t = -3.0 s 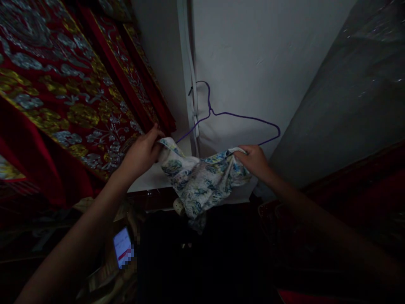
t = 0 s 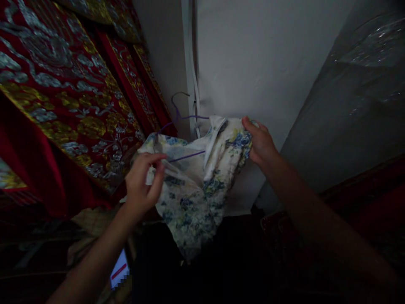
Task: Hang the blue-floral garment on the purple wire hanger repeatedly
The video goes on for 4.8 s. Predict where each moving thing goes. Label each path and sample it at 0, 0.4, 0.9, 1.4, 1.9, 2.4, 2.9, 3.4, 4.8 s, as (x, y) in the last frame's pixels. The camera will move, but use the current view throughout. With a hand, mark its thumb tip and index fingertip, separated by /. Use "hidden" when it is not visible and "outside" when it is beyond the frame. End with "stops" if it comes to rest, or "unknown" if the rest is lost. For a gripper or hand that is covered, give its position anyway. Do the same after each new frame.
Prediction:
white garment with blue floral print: (193, 182) (202, 177) (208, 176) (202, 177) (209, 180) (210, 174) (199, 177) (219, 174) (188, 219)
purple wire hanger: (182, 128) (197, 137) stops
left hand: (166, 166)/(169, 156) (202, 192)/(205, 181) (206, 219)/(211, 218) (207, 218)/(207, 214) (208, 164)/(190, 162) (214, 148)/(196, 144) (202, 155)/(189, 150) (206, 174)/(200, 166) (177, 199)/(183, 198)
right hand: (243, 116)/(242, 124) (261, 135)/(253, 142) (226, 214)/(226, 210) (207, 221)/(207, 221) (220, 219)/(221, 222) (225, 192)/(222, 182) (204, 150)/(204, 155) (278, 132)/(277, 147) (212, 207)/(197, 216)

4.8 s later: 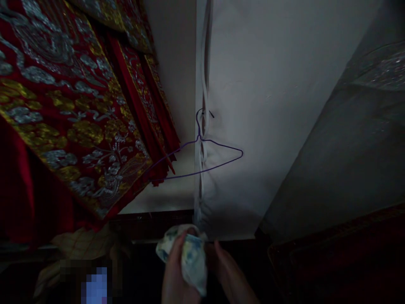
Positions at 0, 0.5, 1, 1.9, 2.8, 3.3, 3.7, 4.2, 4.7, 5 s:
white garment with blue floral print: (189, 253) (219, 267) (224, 265) (201, 207) (214, 199) (219, 206) (211, 200) (220, 187) (193, 238) (147, 288)
purple wire hanger: (200, 149) (200, 149) (200, 149) (200, 149) (200, 146) (203, 146) (202, 145) (199, 140) (158, 155) (158, 193)
left hand: (177, 224)/(184, 224) (195, 244)/(206, 245) unknown
right hand: (218, 239)/(199, 248) (228, 221)/(204, 233) (235, 266)/(237, 268) (229, 184)/(228, 189) (251, 159)/(248, 168) unknown

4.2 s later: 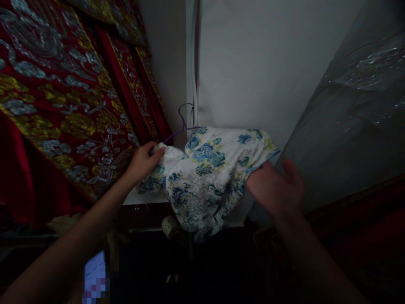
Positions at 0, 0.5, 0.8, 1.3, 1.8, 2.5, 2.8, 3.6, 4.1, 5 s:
white garment with blue floral print: (206, 176) (180, 219) (135, 252) (187, 195) (183, 198) (176, 197) (183, 188) (193, 191) (186, 190) (193, 248)
purple wire hanger: (185, 133) (148, 147) (144, 177) (212, 146) (192, 147) stops
left hand: (164, 148)/(160, 154) (157, 148)/(159, 149) (177, 169)/(172, 181) (154, 188)/(169, 194) (158, 225)/(157, 216) (143, 235)/(133, 225) (184, 244)/(184, 234) (195, 210)/(195, 192) (143, 146)/(142, 150) outside
right hand: (282, 153)/(250, 149) (210, 215)/(197, 212) (192, 199)/(192, 168) (235, 176)/(243, 152) (222, 203)/(222, 188) (197, 229)/(199, 247) (188, 233)/(192, 253) (218, 165)/(214, 178) (198, 195)/(199, 208) (212, 221)/(188, 231)

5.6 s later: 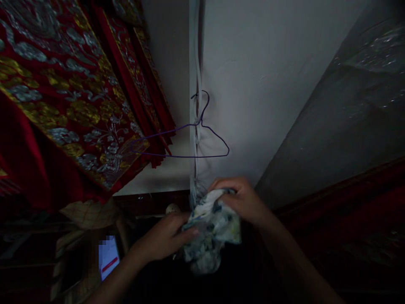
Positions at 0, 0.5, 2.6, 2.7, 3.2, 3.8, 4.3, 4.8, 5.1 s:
white garment with blue floral print: (212, 226) (191, 205) (214, 184) (196, 211) (173, 218) (196, 172) (205, 175) (197, 171) (206, 178)
purple wire hanger: (199, 133) (199, 133) (202, 125) (171, 157) (152, 186) (197, 116) (196, 130) stops
left hand: (194, 221)/(195, 227) (166, 205)/(165, 211) (175, 144)/(178, 137) (186, 158)/(188, 154) (159, 184)/(149, 195) (190, 188)/(196, 171) (201, 220)/(207, 228) (209, 199)/(195, 203) (209, 137)/(192, 137)
right hand: (217, 197)/(212, 197) (217, 164)/(214, 162) (243, 188)/(241, 188) (199, 263)/(193, 237) (222, 191)/(215, 190) (258, 127)/(250, 131) (242, 196)/(248, 193) (203, 217)/(208, 223) (209, 220)/(215, 225)

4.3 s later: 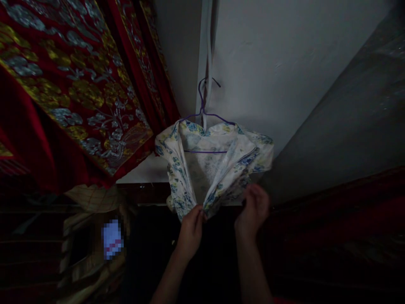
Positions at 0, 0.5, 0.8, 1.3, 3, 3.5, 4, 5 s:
white garment with blue floral print: (209, 167) (201, 163) (210, 170) (212, 175) (190, 218) (211, 254) (218, 215) (183, 192)
left hand: (202, 211)/(208, 218) (213, 191)/(198, 194) (218, 127)/(199, 126) (220, 139)/(211, 145) unknown
right hand: (245, 190)/(251, 187) (205, 208)/(209, 214) (210, 211)/(216, 216) (225, 139)/(217, 129) (207, 204)/(188, 209) (205, 242)/(201, 250) (262, 214)/(253, 216) (210, 138)/(208, 141)

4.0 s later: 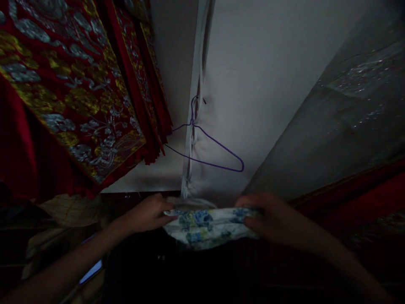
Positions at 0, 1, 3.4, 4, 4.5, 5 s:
white garment with blue floral print: (208, 224) (174, 201) (182, 182) (184, 201) (167, 251) (190, 167)
purple wire hanger: (194, 135) (194, 135) (200, 131) (144, 152) (192, 181) (211, 124)
left hand: (178, 219)/(169, 220) (138, 182)/(134, 194) (164, 125)/(171, 140) (159, 136)/(160, 148) (220, 162)/(229, 172) (175, 187)/(180, 184)
right hand: (247, 220)/(239, 223) (201, 148)/(199, 150) (234, 147)/(235, 150) (218, 186)/(217, 196) (192, 190)/(194, 163) (225, 155)/(239, 128)

